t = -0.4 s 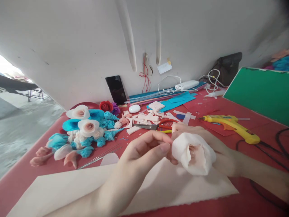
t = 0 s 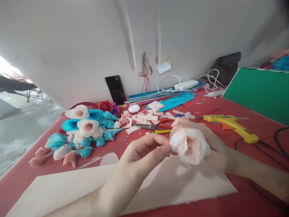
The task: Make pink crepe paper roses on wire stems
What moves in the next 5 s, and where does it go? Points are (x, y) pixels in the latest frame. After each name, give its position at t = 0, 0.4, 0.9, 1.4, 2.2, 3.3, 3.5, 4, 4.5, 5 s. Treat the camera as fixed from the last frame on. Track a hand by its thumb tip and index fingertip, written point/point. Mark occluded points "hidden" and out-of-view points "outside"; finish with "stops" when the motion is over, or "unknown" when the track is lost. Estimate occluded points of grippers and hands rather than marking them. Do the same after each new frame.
pale pink crepe paper rose: (190, 146) (189, 137) (173, 148) (31, 175) (47, 146) (68, 141) (67, 144) (68, 139) (72, 138) (62, 146)
left hand: (168, 144)/(173, 151) (166, 142)/(168, 143) (171, 154)/(173, 143) (52, 166)/(48, 160) (43, 149)/(44, 144) (66, 142)/(67, 138) (68, 146)/(68, 141) (68, 142)/(68, 138) (66, 142)/(68, 137) (60, 148)/(59, 144)
right hand: (181, 142)/(192, 149) (184, 141)/(180, 138) (167, 149)/(164, 123) (165, 147)/(157, 137) (162, 153)/(155, 145) (162, 154)/(154, 149) stops

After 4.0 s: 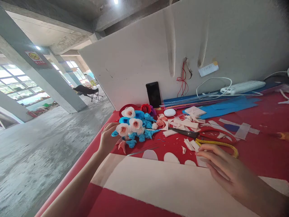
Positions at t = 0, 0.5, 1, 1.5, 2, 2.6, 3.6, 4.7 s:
pale pink crepe paper rose: (123, 130) (125, 129) (120, 133) (124, 159) (123, 159) (93, 116) (112, 116) (117, 115)
left hand: (123, 131)/(122, 129) (122, 131)/(123, 128) (120, 135)/(119, 131) (120, 154)/(125, 151) (121, 154)/(122, 152) (99, 118)/(94, 116) (112, 116)/(112, 114) (118, 115)/(119, 111)
right hand: (208, 165)/(197, 156) (208, 164)/(197, 157) (208, 165)/(196, 156) (191, 156)/(180, 148) (139, 121)/(135, 113) (131, 103)/(132, 103) (127, 103)/(129, 102) (126, 110)/(126, 110)

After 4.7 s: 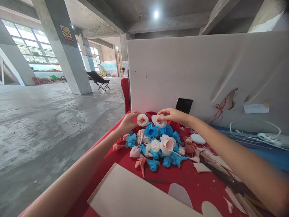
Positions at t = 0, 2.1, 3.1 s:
pale pink crepe paper rose: (159, 121) (149, 121) (149, 121)
pale pink crepe paper rose: (168, 144) (167, 145) (175, 145)
right hand: (158, 120)/(156, 119) (165, 149)/(164, 143) (180, 144)/(177, 144)

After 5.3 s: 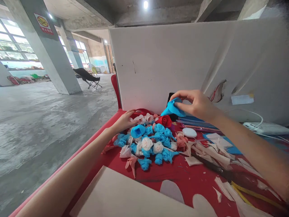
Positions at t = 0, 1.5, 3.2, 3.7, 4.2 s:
blue crepe paper rose: (174, 108) (149, 120) (148, 114) (146, 112) (146, 112)
right hand: (175, 103)/(170, 104) (146, 118)/(145, 116) (141, 113)/(142, 113) (135, 134)/(135, 128) (132, 128)/(132, 128)

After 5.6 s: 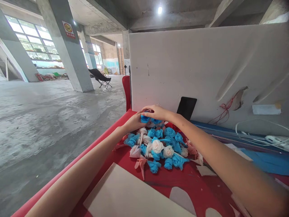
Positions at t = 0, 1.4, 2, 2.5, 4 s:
blue crepe paper rose: (145, 118) (144, 114) (141, 112) (139, 110) hidden
left hand: (149, 118)/(150, 113) (149, 117)/(149, 113) (146, 115)/(146, 111) (144, 113)/(144, 109) unknown
right hand: (142, 114)/(142, 112) (158, 114)/(159, 114) (155, 114)/(157, 113) (158, 112)/(160, 110) (158, 120)/(160, 120)

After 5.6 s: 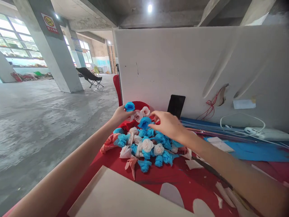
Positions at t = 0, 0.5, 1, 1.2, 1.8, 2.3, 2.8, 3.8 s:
blue crepe paper rose: (144, 124) (159, 108) (161, 99) (165, 93) (148, 110) (149, 113) (147, 114) (148, 117)
blue crepe paper rose: (130, 107) (131, 107) (134, 109) (134, 110) (138, 109) (139, 110) (136, 113) (134, 117)
left hand: (134, 110)/(133, 109) (135, 111)/(134, 109) (139, 112)/(137, 113) (138, 112)/(137, 113) (145, 116)/(142, 111) (145, 118)/(143, 114) (144, 120)/(141, 114) (131, 113)/(132, 112)
right hand: (151, 124)/(151, 117) (162, 102)/(160, 104) (166, 95)/(165, 96) (169, 90)/(169, 91) (151, 106)/(151, 107) (149, 108)/(150, 109) stops

